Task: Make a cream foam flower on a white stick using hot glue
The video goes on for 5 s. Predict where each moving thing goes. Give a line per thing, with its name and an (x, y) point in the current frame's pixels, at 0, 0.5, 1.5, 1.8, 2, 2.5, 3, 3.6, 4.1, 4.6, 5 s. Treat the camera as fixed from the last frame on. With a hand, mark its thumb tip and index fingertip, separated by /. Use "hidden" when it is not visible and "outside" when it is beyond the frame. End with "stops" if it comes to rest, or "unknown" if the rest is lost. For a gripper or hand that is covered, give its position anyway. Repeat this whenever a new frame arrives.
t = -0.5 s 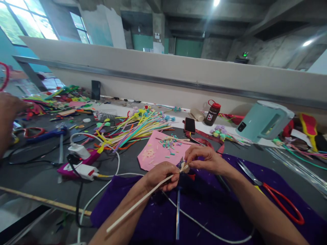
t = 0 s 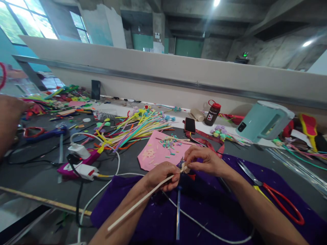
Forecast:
cream foam flower on white stick: (153, 191) (153, 191) (154, 192) (174, 182) (177, 180) (175, 173) (172, 173) (157, 180) (153, 198) (152, 199) (154, 196)
left hand: (180, 172)/(175, 181) (179, 173)/(174, 181) (179, 169)/(174, 179) (178, 160)/(182, 170) (176, 157)/(181, 164) (173, 155)/(179, 156) (169, 154)/(172, 152) (174, 159)/(176, 164) (181, 172)/(179, 179) (178, 172)/(178, 178) (178, 169)/(179, 175)
right hand: (189, 168)/(188, 168) (188, 165)/(187, 166) (191, 162)/(184, 161) (192, 150)/(190, 148) (184, 157)/(185, 160) (172, 173)/(174, 178) (168, 172)/(172, 175) (183, 154)/(183, 154) (184, 165)/(179, 161) (183, 167)/(176, 163) (183, 166)/(175, 164)

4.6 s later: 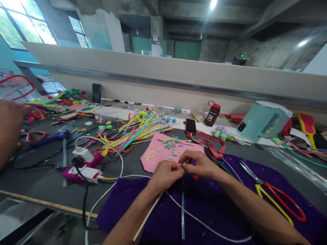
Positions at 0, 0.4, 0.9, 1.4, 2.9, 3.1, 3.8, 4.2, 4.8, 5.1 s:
cream foam flower on white stick: (157, 200) (159, 197) (162, 188) (167, 180) (171, 183) (176, 184) (182, 183) stops
left hand: (181, 172)/(181, 179) (181, 170)/(182, 175) (182, 162)/(183, 169) (175, 155)/(179, 157) (178, 157)/(176, 160) (179, 160)/(178, 160) (177, 155)/(178, 156) (175, 155)/(174, 161) (177, 159)/(173, 160) (178, 158)/(177, 159)
right hand: (187, 168)/(179, 164) (186, 167)/(178, 164) (198, 147)/(194, 140) (176, 166)/(180, 174) (173, 168)/(173, 172) (173, 168)/(172, 171) (180, 159)/(175, 162) (179, 161)/(179, 166) (177, 164)/(178, 171) (178, 163)/(178, 170)

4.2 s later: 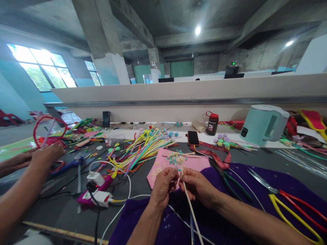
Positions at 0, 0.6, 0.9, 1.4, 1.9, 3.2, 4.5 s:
cream foam flower on white stick: (188, 196) (186, 197) (186, 196) (185, 199) (186, 210) (167, 205) (164, 192)
left hand: (178, 169)/(178, 176) (181, 173)/(177, 175) (181, 173)/(181, 174) (180, 172)/(180, 172) (180, 178)/(181, 178) (164, 165)/(162, 168) (164, 165)/(168, 166)
right hand: (182, 176)/(183, 181) (180, 179)/(182, 186) (181, 177)/(182, 185) (180, 178)/(181, 187) (181, 192)/(183, 200) (190, 207)/(193, 212) (176, 181)/(174, 180)

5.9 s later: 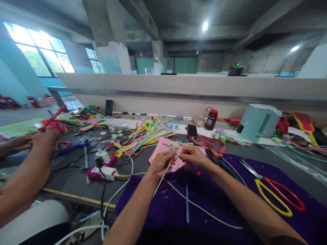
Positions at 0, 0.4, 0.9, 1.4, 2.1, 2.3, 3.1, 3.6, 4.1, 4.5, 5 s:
cream foam flower on white stick: (165, 171) (165, 174) (166, 174) (166, 174) (164, 173) (160, 174) (171, 178) (177, 178) (167, 179) (173, 181) (174, 182)
left hand: (177, 153)/(176, 156) (175, 152)/(174, 157) (174, 152)/(176, 156) (173, 150)/(175, 154) (170, 151)/(171, 152) (170, 151)/(172, 153) (171, 151)/(175, 153) (174, 151)/(177, 153) (172, 152)/(175, 155) (176, 154)/(177, 161) (176, 154)/(175, 160)
right hand: (181, 157)/(183, 160) (178, 155)/(179, 157) (178, 155)/(178, 156) (179, 153)/(179, 154) (181, 152)/(183, 155) (183, 152)/(184, 154) (177, 157)/(178, 161) (173, 161)/(176, 166) (180, 158)/(181, 161) (180, 154)/(182, 159) (182, 155)/(182, 158)

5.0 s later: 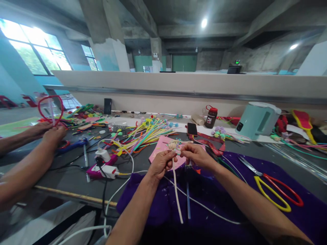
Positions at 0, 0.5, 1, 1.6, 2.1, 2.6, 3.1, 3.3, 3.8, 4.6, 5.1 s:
blue hot glue gun: (188, 169) (190, 171) (203, 158) (193, 158) stops
right hand: (183, 152)/(183, 155) (200, 180)/(198, 173) (211, 167)/(204, 166) (195, 168)/(189, 168) (199, 164)/(190, 165) (199, 165)/(192, 169) (197, 165)/(193, 171) (197, 166)/(192, 171) (196, 165)/(190, 168) (196, 167)/(195, 174) (199, 165)/(197, 171)

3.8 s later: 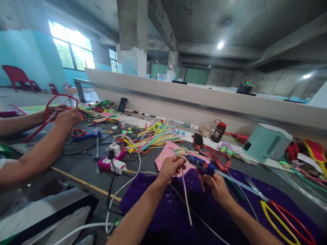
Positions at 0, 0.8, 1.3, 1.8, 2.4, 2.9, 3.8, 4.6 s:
cream foam flower on white stick: (184, 185) (184, 186) (182, 184) (177, 192) (169, 192) (168, 193) stops
blue hot glue gun: (204, 166) (203, 168) (205, 167) (195, 178) stops
left hand: (185, 159)/(185, 164) (185, 159)/(184, 164) (182, 157)/(182, 163) (188, 166)/(186, 172) (192, 172)/(191, 178) (194, 180)/(194, 185) stops
right hand: (204, 174)/(197, 178) (203, 176)/(201, 184) (206, 176)/(203, 181) (200, 177)/(197, 170) (201, 168)/(200, 171) (202, 171)/(199, 171) (200, 175)/(197, 176) (200, 175)/(197, 178)

